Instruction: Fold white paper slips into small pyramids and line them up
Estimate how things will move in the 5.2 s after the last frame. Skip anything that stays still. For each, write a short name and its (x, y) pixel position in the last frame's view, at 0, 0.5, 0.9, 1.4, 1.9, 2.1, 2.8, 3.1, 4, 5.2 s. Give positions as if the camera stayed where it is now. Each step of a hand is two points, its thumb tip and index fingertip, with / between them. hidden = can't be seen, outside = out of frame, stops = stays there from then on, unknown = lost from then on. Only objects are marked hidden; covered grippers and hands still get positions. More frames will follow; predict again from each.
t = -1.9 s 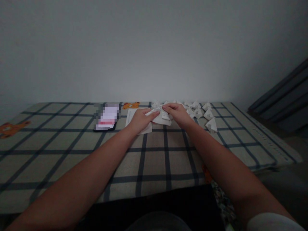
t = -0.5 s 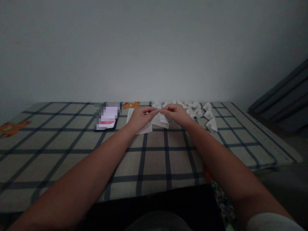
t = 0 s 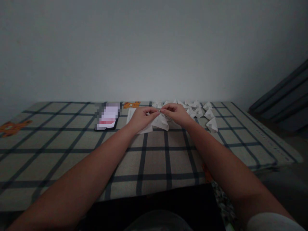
left hand: (160, 113)/(160, 113) (161, 115)/(159, 119) (160, 113)/(160, 114) (157, 110)/(157, 110) (158, 111)/(158, 111) (158, 111)/(158, 111) (158, 112)/(157, 115) (158, 113)/(158, 115) (160, 118)/(159, 118) (159, 113)/(159, 114)
right hand: (161, 111)/(160, 111) (163, 109)/(162, 110) (162, 110)/(161, 112) (161, 112)/(159, 114) (160, 115)/(161, 117) (160, 115)/(161, 117) (161, 114)/(165, 118) (161, 114)/(166, 118) (164, 109)/(164, 112) (162, 111)/(163, 115)

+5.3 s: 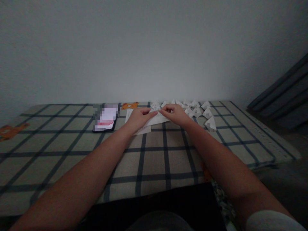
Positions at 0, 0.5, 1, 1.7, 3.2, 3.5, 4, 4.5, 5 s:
partly folded white paper slip: (157, 119) (157, 118) (155, 119) (153, 116) (158, 109) (156, 111) (155, 113) stops
left hand: (157, 113)/(157, 115) (156, 111)/(154, 115) (156, 111)/(154, 115) (152, 108)/(152, 111) (159, 114)/(158, 113) (158, 114)/(158, 114) (158, 112)/(159, 110) stops
right hand: (160, 111)/(162, 115) (160, 110)/(161, 114) (158, 112)/(160, 116) (163, 105)/(166, 116) (160, 112)/(159, 109) (161, 109)/(163, 109) (161, 110)/(156, 106) (161, 111)/(156, 101) (161, 111)/(157, 108)

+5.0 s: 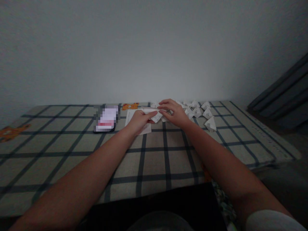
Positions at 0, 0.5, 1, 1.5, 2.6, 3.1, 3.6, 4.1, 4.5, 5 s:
partly folded white paper slip: (154, 114) (155, 114) (154, 112) (153, 110) (154, 110) (153, 110) (154, 110) (156, 110) (157, 109) (157, 107)
left hand: (158, 112)/(158, 111) (158, 113)/(159, 111) (157, 112)/(158, 108) (155, 111)/(156, 107) (153, 112)/(156, 108) (150, 105)/(154, 107) (154, 107)/(156, 108) (154, 107)/(154, 106) (153, 107)/(155, 107) (149, 104)/(152, 106)
right hand: (161, 112)/(157, 109) (161, 110)/(161, 111) (163, 110)/(156, 105) (163, 110)/(155, 103) (160, 114)/(157, 112) (161, 110)/(162, 103) (160, 111)/(161, 98) (162, 107)/(164, 112) (164, 105)/(165, 110) (164, 104)/(166, 110)

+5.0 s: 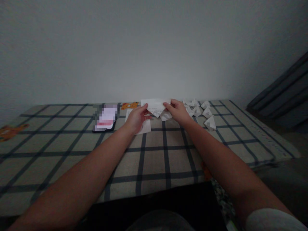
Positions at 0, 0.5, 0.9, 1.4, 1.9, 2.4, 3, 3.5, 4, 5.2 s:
left hand: (148, 103)/(152, 105) (148, 102)/(151, 105) (157, 111)/(155, 108) (157, 112)/(154, 109) (152, 108)/(150, 105) (154, 109)/(153, 107) (151, 106)/(150, 110) (148, 104)/(151, 106) (151, 107)/(151, 109) (148, 101)/(150, 107)
right hand: (164, 103)/(166, 109) (165, 103)/(167, 108) (160, 110)/(161, 110) (161, 112)/(160, 113) (165, 109)/(158, 103) (160, 110)/(162, 113) (164, 107)/(163, 107) (166, 105)/(165, 106) (166, 105)/(165, 106) (165, 104)/(166, 110)

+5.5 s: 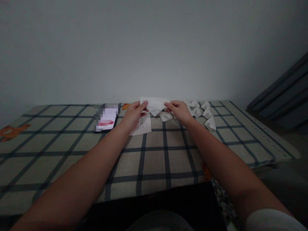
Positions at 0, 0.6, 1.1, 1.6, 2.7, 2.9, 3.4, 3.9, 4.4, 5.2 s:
partly folded white paper slip: (154, 105) (153, 107) (154, 108) (156, 105) (157, 101) (157, 102) (156, 103) (157, 104) (154, 115) (156, 116)
left hand: (147, 102)/(149, 105) (153, 107)/(153, 107) (152, 107)/(152, 107) (147, 103)/(144, 110) (152, 110)/(150, 103) (151, 109)/(150, 103) (150, 105)/(149, 108) (152, 109)/(151, 104) (158, 116)/(157, 117) (158, 114)/(155, 120)
right hand: (166, 104)/(167, 110) (165, 104)/(166, 112) (164, 106)/(168, 112) (167, 102)/(169, 111) (169, 105)/(167, 103) (168, 105)/(166, 102) (167, 102)/(165, 104) (167, 102)/(166, 105) (162, 109)/(161, 107) (164, 105)/(165, 112)

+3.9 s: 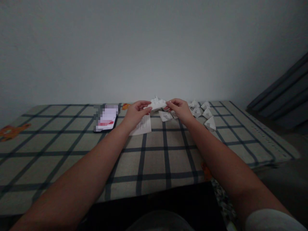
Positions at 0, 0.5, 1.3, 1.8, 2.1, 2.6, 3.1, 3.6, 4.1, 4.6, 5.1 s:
partly folded white paper slip: (157, 104) (154, 115) (156, 115) (158, 116) (158, 114) (156, 111) (155, 108) (152, 107) (150, 105) (157, 115) (159, 119)
left hand: (152, 109)/(151, 103) (158, 116)/(157, 117) (158, 114)/(155, 120) (159, 116)/(156, 121) (159, 114)/(157, 119) (158, 112)/(158, 114) (156, 109)/(157, 110) (153, 107)/(153, 109) (151, 104)/(150, 107) (159, 116)/(157, 119) (162, 121)/(158, 125)
right hand: (167, 102)/(166, 105) (162, 109)/(161, 107) (164, 105)/(165, 111) (161, 110)/(163, 115) (161, 110)/(163, 116) (160, 112)/(161, 116) (160, 112)/(161, 115) (159, 113)/(161, 118) (159, 113)/(162, 117) (160, 113)/(164, 118) (162, 109)/(165, 116)

